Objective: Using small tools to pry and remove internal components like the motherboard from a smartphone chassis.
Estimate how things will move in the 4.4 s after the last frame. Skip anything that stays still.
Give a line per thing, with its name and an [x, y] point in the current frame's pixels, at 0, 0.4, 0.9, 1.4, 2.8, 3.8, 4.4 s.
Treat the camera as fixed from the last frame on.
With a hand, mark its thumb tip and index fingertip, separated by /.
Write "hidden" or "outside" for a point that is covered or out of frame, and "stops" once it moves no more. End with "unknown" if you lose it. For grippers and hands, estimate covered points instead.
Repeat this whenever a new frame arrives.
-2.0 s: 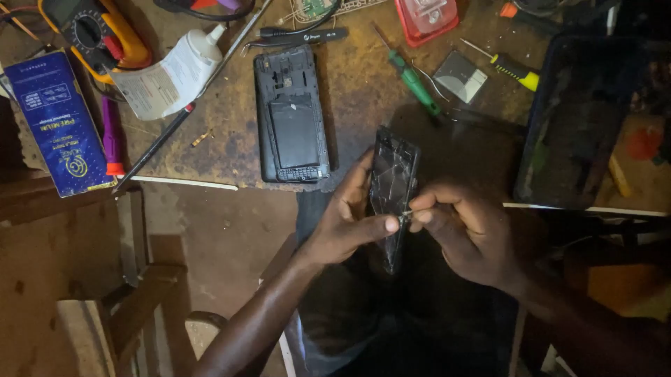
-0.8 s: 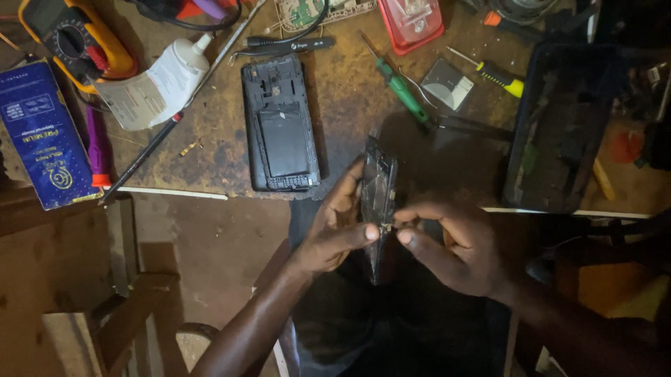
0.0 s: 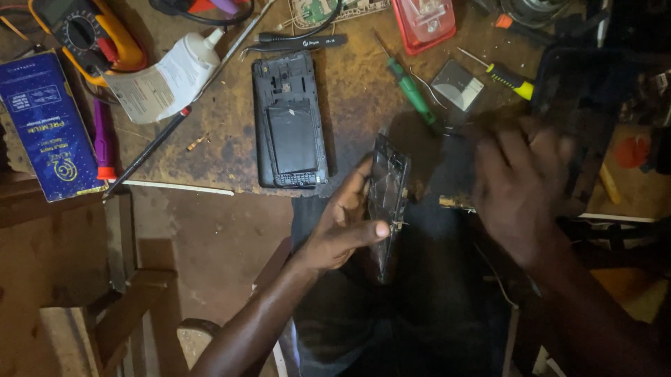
long black tweezers: [484, 133] [479, 136] [474, 141] [466, 168] [490, 256] stops
right hand: [483, 147]/[473, 130] [474, 156]/[458, 128] [468, 165]/[448, 140] [444, 179]/[428, 162] [468, 270]/[452, 245] [446, 256]/[431, 235] [442, 254]/[430, 234]

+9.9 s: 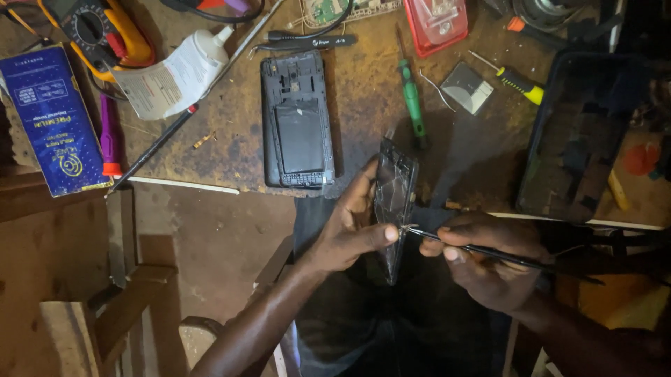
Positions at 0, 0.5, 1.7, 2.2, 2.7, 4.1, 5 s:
opened smartphone with cracked screen: [395, 209] [395, 208] [393, 208] [392, 207] [387, 207] [359, 202] [369, 207]
long black tweezers: [503, 256] [502, 254] [495, 244] [453, 163] [456, 152] [434, 112] [434, 112]
black phone battery: hidden hidden hidden hidden hidden [365, 218] [377, 229]
left hand: [395, 230]/[391, 156] [394, 230]/[393, 155] [391, 228]/[391, 155] [389, 229]/[392, 156] [385, 258]/[398, 156] [344, 231]/[395, 152] [370, 240]/[394, 151]
right hand: [449, 249]/[440, 231] [449, 250]/[440, 233] [473, 246]/[458, 231] [445, 209]/[462, 151] [457, 194]/[455, 153] [439, 182]/[442, 155] [387, 248]/[385, 230]

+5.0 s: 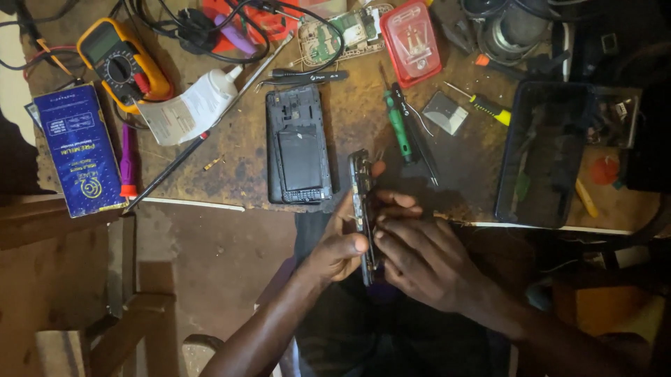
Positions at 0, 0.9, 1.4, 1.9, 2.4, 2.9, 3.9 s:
black phone battery: [371, 236] [373, 234] [375, 234] hidden hidden hidden [422, 247]
left hand: [364, 242]/[384, 166] [367, 243]/[383, 166] [373, 242]/[381, 165] [380, 243]/[380, 163] [379, 246]/[380, 163] [377, 244]/[383, 164] [368, 237]/[380, 163]
right hand: [381, 254]/[378, 236] [382, 268]/[386, 235] [390, 278]/[392, 236] [395, 261]/[390, 223] [396, 266]/[392, 217] [394, 274]/[393, 218] [425, 253]/[434, 234]

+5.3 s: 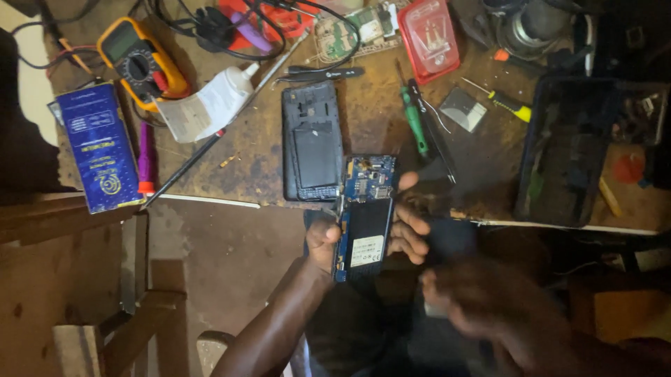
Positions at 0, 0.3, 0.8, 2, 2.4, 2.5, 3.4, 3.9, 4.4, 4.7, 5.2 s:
opened smartphone with cracked screen: [365, 218] [361, 226] [366, 223] [371, 220] [374, 221] [375, 219] [376, 208] [378, 215] [380, 212] [387, 215] [381, 210]
black phone battery: [436, 302] [452, 358] hidden hidden hidden hidden [392, 248] [387, 238] [383, 233] [392, 233] [385, 227]
left hand: [336, 236]/[417, 179] [324, 243]/[420, 189] [328, 238]/[416, 189] [322, 235]/[424, 186] [335, 253]/[418, 178] [343, 250]/[412, 175] [352, 237]/[400, 167] [357, 237]/[411, 171] [358, 246]/[408, 175] [366, 253]/[411, 175] [373, 241]/[396, 176]
right hand: [458, 348]/[448, 319] [358, 141]/[339, 147] [236, 98]/[210, 99] unknown

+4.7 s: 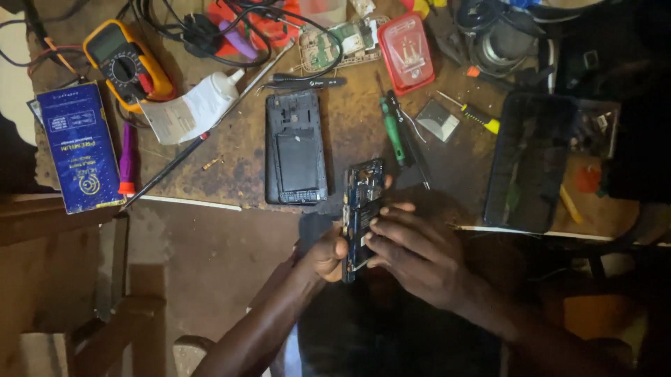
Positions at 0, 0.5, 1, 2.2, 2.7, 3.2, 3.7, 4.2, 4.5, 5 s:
opened smartphone with cracked screen: [363, 218] [357, 213] [373, 221] [380, 219] stops
long black tweezers: [410, 139] [410, 139] [414, 145] [468, 265] [468, 264] [468, 256] [470, 247] [470, 250] [469, 247] [470, 242]
left hand: [342, 254]/[387, 180] [349, 242]/[372, 181] [379, 250]/[370, 172] [383, 257]/[374, 175] stops
right hand: [365, 256]/[365, 238] [403, 206]/[400, 186] [430, 179]/[432, 145] [425, 257]/[428, 251] [425, 256]/[427, 250] [427, 254]/[432, 244] [426, 251]/[432, 240] stops

